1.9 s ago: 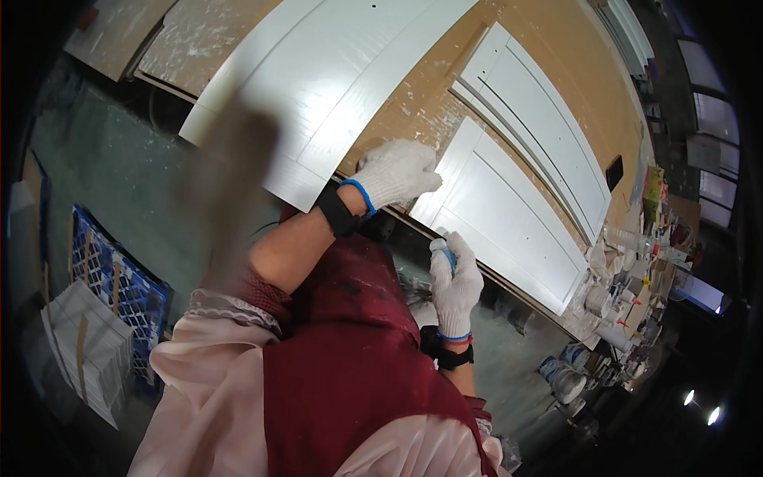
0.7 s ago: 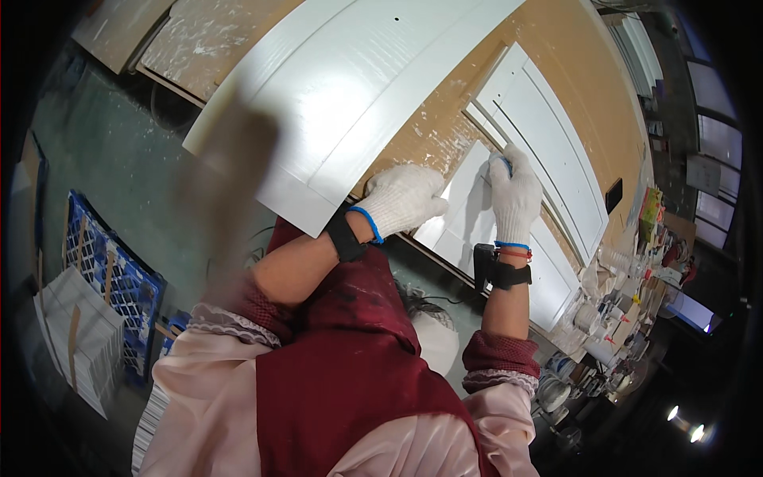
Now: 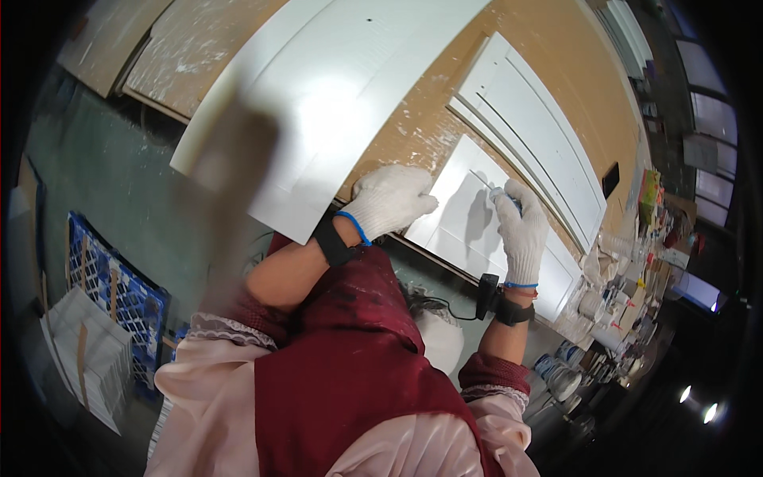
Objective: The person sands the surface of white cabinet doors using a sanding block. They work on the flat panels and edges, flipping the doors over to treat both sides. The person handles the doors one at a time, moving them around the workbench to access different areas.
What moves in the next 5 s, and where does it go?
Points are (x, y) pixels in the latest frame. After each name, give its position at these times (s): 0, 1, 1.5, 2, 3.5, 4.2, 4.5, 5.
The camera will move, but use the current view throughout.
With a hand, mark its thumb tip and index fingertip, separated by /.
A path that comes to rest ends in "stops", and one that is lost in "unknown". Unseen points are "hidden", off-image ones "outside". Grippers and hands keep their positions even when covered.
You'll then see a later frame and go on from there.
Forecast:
white cabinet door with two holes: (495, 227) (517, 255) (468, 242) (465, 249) (437, 73) (387, 13) (384, 7) outside
small blue sanding block: (503, 197) (542, 309) (536, 311) hidden hidden hidden hidden hidden
left hand: (431, 204)/(414, 199) (420, 197)/(414, 151) (344, 212)/(311, 194) (316, 228)/(309, 217) (261, 253)/(264, 204) (254, 198)/(269, 249) (233, 196)/(244, 249) (228, 196)/(164, 167)
right hand: (500, 197)/(507, 188) (539, 313)/(548, 306) (551, 306)/(559, 302) (549, 291)/(561, 284) (503, 94)/(487, 80) (448, 27)/(449, 65) (450, 40)/(445, 70) (501, 44)/(502, 13)

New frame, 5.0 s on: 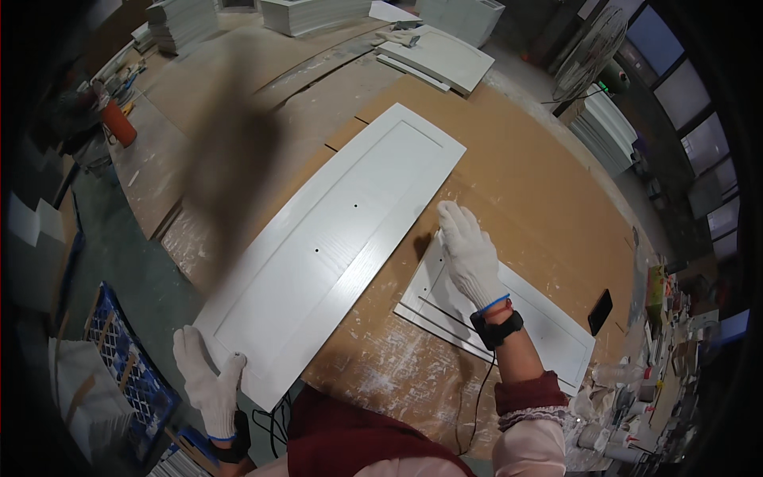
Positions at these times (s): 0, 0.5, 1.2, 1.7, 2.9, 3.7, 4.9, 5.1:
white cabinet door with two holes: (335, 230) (333, 243) (335, 237) (328, 245) (315, 250) stops
off-white cloth rag: hidden hidden hidden hidden hidden (592, 392) (242, 335) (243, 338)
left hand: (230, 362)/(189, 331) (220, 357)/(184, 344) (218, 351)/(196, 343) (231, 364)/(222, 345) (208, 335)/(188, 317) (179, 318)/(178, 301) (217, 332)/(201, 315) (219, 336)/(202, 317)
right hand: (446, 239)/(443, 209) (469, 192)/(463, 166) (470, 198)/(472, 168) (514, 308)/(527, 281) (524, 369)/(533, 353) (578, 401)/(595, 392) (249, 322)/(229, 303) (252, 328)/(231, 313)

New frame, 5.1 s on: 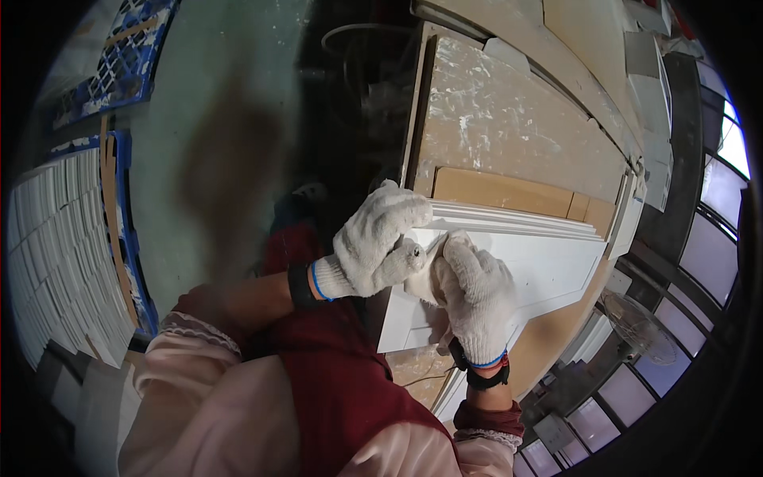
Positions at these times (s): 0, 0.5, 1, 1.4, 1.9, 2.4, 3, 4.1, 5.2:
off-white cloth rag: (429, 274) (431, 275) (433, 296) (418, 283) (414, 295) (406, 313) (423, 296) (467, 338) (403, 304)
left hand: (418, 251)/(425, 210) (417, 254)/(423, 214) (417, 256)/(424, 214) (419, 258)/(425, 209) (416, 258)/(424, 210) (417, 256)/(427, 219) (414, 241)/(421, 210) (417, 235)/(426, 200) (421, 243)/(431, 207)
right hand: (445, 275)/(447, 241) (444, 274)/(451, 237) (442, 299)/(454, 277) (420, 271)/(430, 236) (411, 290)/(417, 253) (399, 305)/(414, 260) (422, 254)/(436, 206) (487, 338)/(496, 321) (406, 301)/(411, 284)

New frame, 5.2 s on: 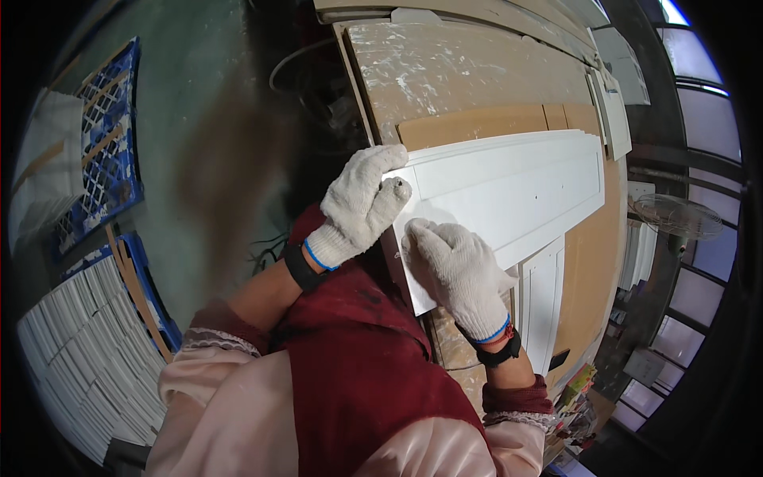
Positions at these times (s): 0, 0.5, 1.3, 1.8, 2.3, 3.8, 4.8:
off-white cloth rag: (420, 256) (418, 241) (414, 233) (490, 292) (486, 305) (486, 305) (542, 411)
left hand: (402, 183)/(398, 151) (402, 175)/(399, 145) (393, 164)/(399, 145) (394, 165)/(394, 145) (364, 158)/(394, 146) (365, 296)/(364, 232) (521, 253)/(519, 229)
right hand: (419, 250)/(416, 230) (414, 234)/(420, 225) (415, 234)/(418, 226) (441, 323)/(454, 319) (405, 315)/(407, 302) (507, 408)/(507, 402) (548, 404)/(557, 399)

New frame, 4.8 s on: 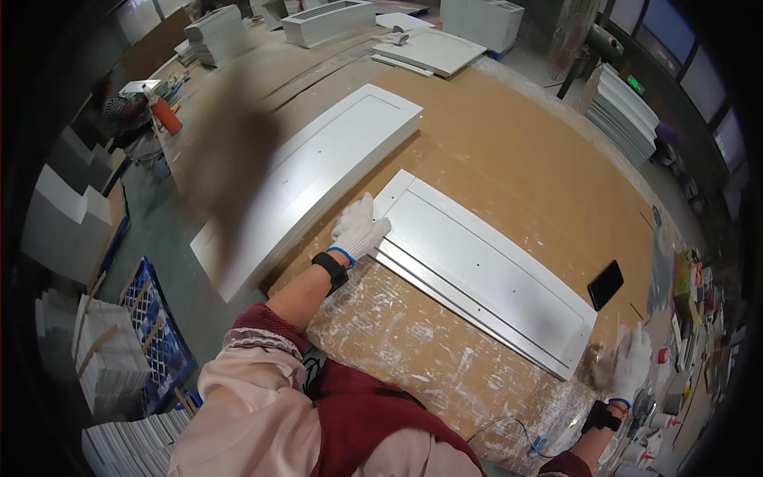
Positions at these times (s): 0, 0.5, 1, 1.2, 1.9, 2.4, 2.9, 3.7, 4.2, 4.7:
white cabinet door with a groove: (491, 274) (491, 274) (491, 274) (491, 274) (491, 274) (479, 278) (433, 363) (431, 361) stops
left hand: (383, 223)/(365, 209) (385, 222)/(364, 202) (345, 174)/(318, 160) (395, 167)/(373, 151) (397, 230)/(383, 212) (377, 232)/(355, 224) (317, 293)/(296, 270) (367, 248)/(351, 227) (402, 241)/(390, 217) (342, 269)/(326, 234)
right hand: (630, 345)/(639, 330) (564, 360)/(582, 349) (567, 358)/(582, 349) (567, 359)/(581, 354) (570, 360)/(589, 352) (565, 363)/(578, 362) (521, 435)/(526, 439) (542, 363)/(553, 365) (555, 375)/(578, 362) (532, 405)/(550, 402)

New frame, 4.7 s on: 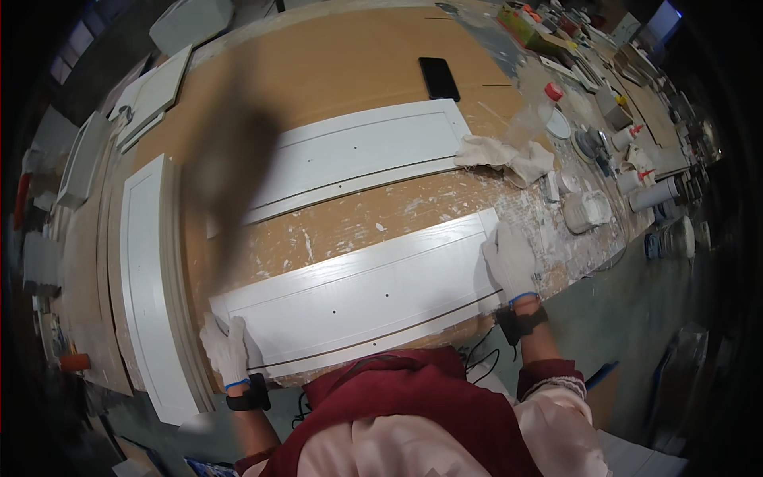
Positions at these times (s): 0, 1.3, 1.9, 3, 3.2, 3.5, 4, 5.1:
small blue sanding block: hidden hidden (506, 236) (506, 236) (491, 212) (494, 204) stops
left hand: (237, 323)/(204, 314) (333, 353)/(336, 322) (353, 350)/(343, 312) (368, 275)/(357, 242) stops
right hand: (486, 244)/(499, 226) (505, 233)/(501, 215) (519, 252)/(525, 248) (525, 257)/(529, 262) (509, 257)/(512, 251) (501, 222)/(504, 214) (482, 212)/(484, 207) (482, 223)/(486, 217)

